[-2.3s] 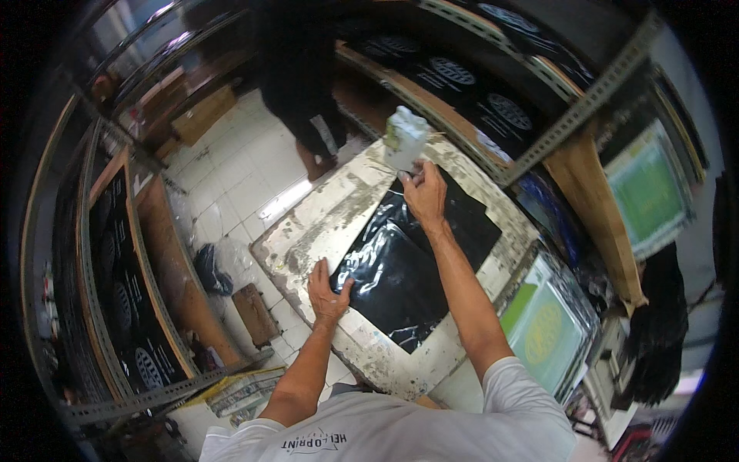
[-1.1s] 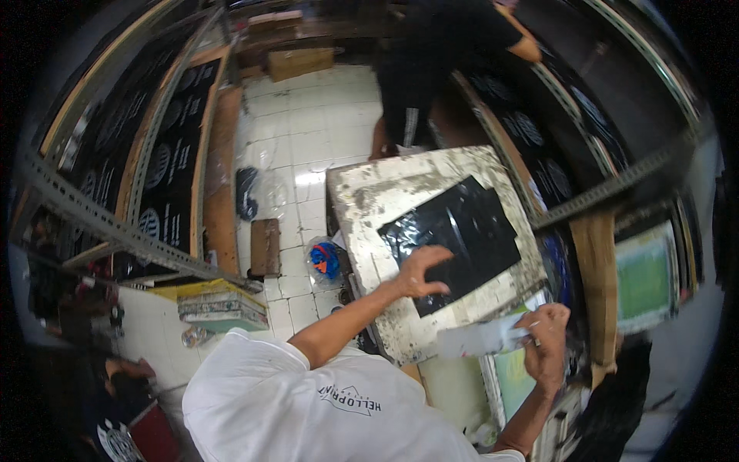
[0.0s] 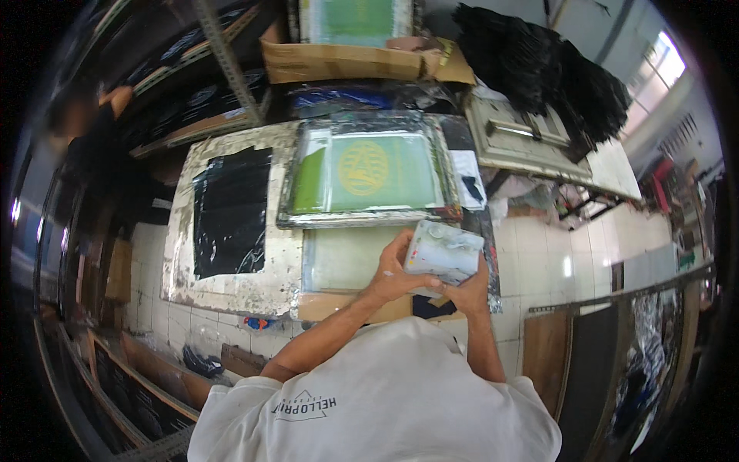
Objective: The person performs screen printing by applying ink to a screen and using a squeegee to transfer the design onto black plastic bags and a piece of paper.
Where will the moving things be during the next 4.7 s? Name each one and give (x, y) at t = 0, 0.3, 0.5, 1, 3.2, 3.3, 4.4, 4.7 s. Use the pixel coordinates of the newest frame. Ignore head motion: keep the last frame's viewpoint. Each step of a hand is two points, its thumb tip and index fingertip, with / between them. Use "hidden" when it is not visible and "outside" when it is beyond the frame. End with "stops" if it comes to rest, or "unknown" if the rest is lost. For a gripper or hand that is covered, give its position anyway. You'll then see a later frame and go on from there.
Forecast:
translucent white plastic jug: (443, 252) (464, 248) (492, 231) (493, 188) (469, 121) (468, 123) (453, 148) (463, 125)
green printing screen with yellow logo: (369, 169) (369, 169) (369, 169) (369, 178) stops
left hand: (440, 283)/(429, 231) (417, 265)/(405, 219) (331, 234)/(305, 223) (313, 240)/(276, 233) (314, 249)/(279, 244) stops
right hand: (428, 282)/(454, 243) (449, 270)/(474, 240) (478, 248)/(504, 226) (494, 209)/(511, 191) (472, 127)/(489, 118) (469, 128)/(482, 117) (472, 151)/(460, 140) (467, 137)/(474, 123)

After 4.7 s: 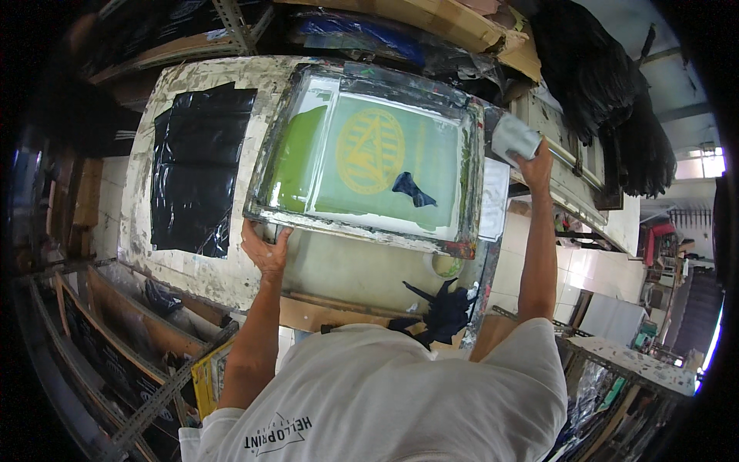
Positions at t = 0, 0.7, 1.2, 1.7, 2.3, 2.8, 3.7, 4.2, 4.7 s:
translucent white plastic jug: (515, 139) (519, 116) stops
small blue rag: (411, 189) (409, 187) (391, 168) (400, 150) (356, 129) (358, 114) (421, 129) (420, 145) (401, 154)
right hand: (511, 150)/(526, 137) (425, 198)/(427, 171) (374, 192)/(388, 168) (379, 170)/(399, 148) (354, 151)/(371, 130) (354, 132)/(370, 117) (395, 128)/(421, 122) (390, 147)/(417, 139) (372, 165)/(400, 153)

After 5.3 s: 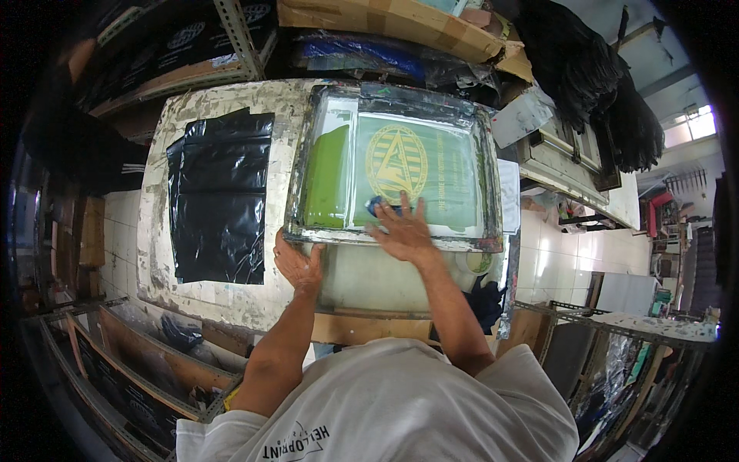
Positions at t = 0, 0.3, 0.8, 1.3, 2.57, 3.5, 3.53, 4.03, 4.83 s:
small blue rag: (378, 207) (446, 170) (440, 209) (382, 158) (459, 156) (453, 177) (456, 168) (464, 195) (372, 147)
right hand: (381, 225)/(391, 203) (433, 182)/(448, 168) (436, 224)/(442, 203) (385, 180)/(392, 155) (440, 167)/(458, 156) (443, 195)/(456, 176) (443, 183)/(458, 166) (450, 213)/(466, 194) (369, 173)/(375, 148)

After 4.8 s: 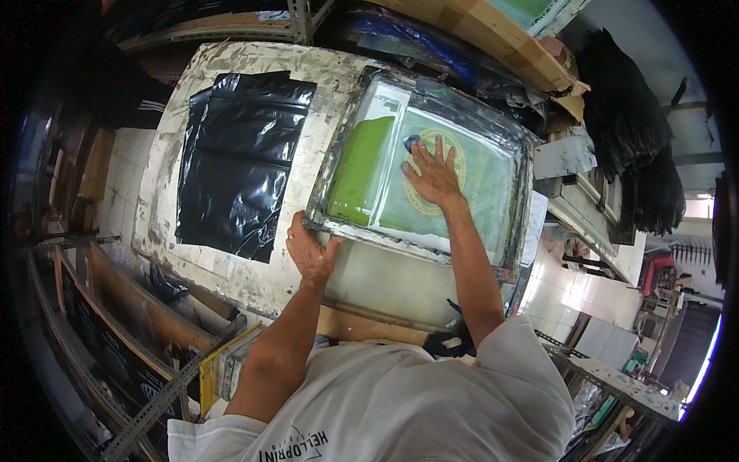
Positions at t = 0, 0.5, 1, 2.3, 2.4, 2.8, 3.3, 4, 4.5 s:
small blue rag: (412, 144) (407, 150) (466, 174) (452, 144) (446, 158) (432, 137) (409, 204) (486, 207) (474, 179)
left hand: (348, 233)/(302, 212) (348, 235)/(300, 211) (351, 235)/(301, 211) (350, 235)/(301, 211) (350, 235)/(301, 212) (345, 234)/(300, 211) (345, 233)/(301, 212) (332, 233)/(297, 211) (333, 230)/(294, 212)
right hand: (403, 171)/(414, 145) (403, 174)/(409, 148) (454, 196)/(466, 172) (440, 160)/(456, 144) (433, 179)/(447, 158) (419, 153)/(434, 136) (407, 233)/(413, 205) (465, 218)/(485, 207) (460, 196)/(474, 179)

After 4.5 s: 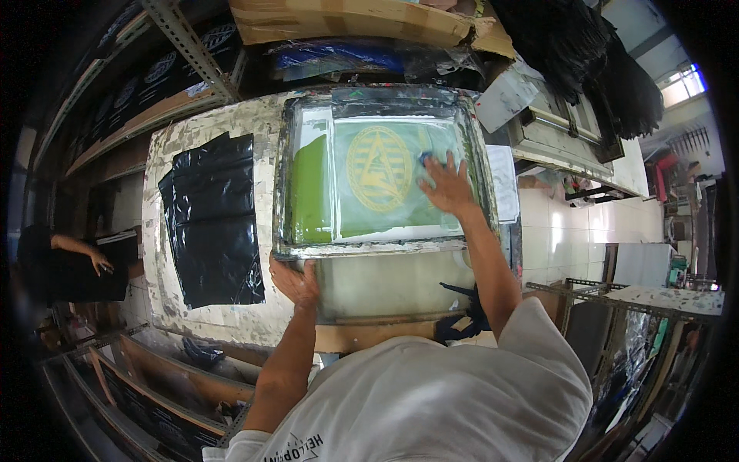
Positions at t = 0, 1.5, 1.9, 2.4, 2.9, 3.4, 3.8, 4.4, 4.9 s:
green printing screen with yellow logo: (381, 171) (386, 163) (394, 136) (392, 139) (389, 150) (387, 158) stops
small blue rag: (426, 159) hidden (507, 198) (507, 198) hidden hidden hidden hidden hidden
large dark navy cloth: (464, 320) (464, 320) (464, 320) (463, 318) (459, 278) hidden hidden hidden hidden
roll of clear tape: hidden (484, 258) (508, 244) (511, 251) stops
left hand: (313, 256)/(275, 251) (270, 229)/(233, 220) (252, 191)/(225, 181) (247, 188)/(222, 180) (267, 217)/(205, 196) (286, 242)/(233, 217) (294, 252)/(239, 228) stops
right hand: (418, 180)/(429, 159) (477, 245)/(500, 221) (488, 253)/(513, 224) (470, 302)/(482, 282) (457, 262)/(464, 247) unknown

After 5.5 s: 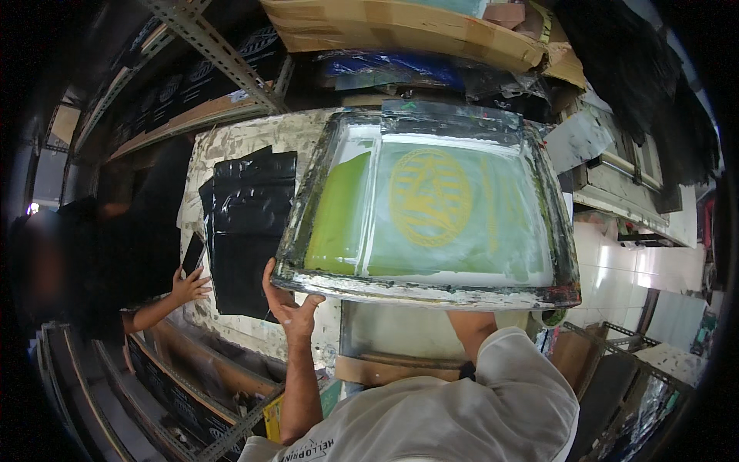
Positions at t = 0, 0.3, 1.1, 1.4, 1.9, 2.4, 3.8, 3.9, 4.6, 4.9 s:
green printing screen with yellow logo: (430, 204) (431, 205) (432, 206) (434, 206) (434, 206) (436, 207) (429, 205) (422, 217) (440, 157) (466, 111)
large dark navy cloth: hidden hidden hidden hidden hidden (414, 306) (513, 373) stops
left hand: (329, 296)/(271, 259) (335, 297)/(280, 261) (331, 294)/(278, 260) (328, 293)/(272, 258) (329, 293)/(274, 258) (327, 288)/(273, 253) (309, 245)/(260, 215) (312, 246)/(260, 213) (346, 387)/(338, 384) (347, 357)/(341, 356)

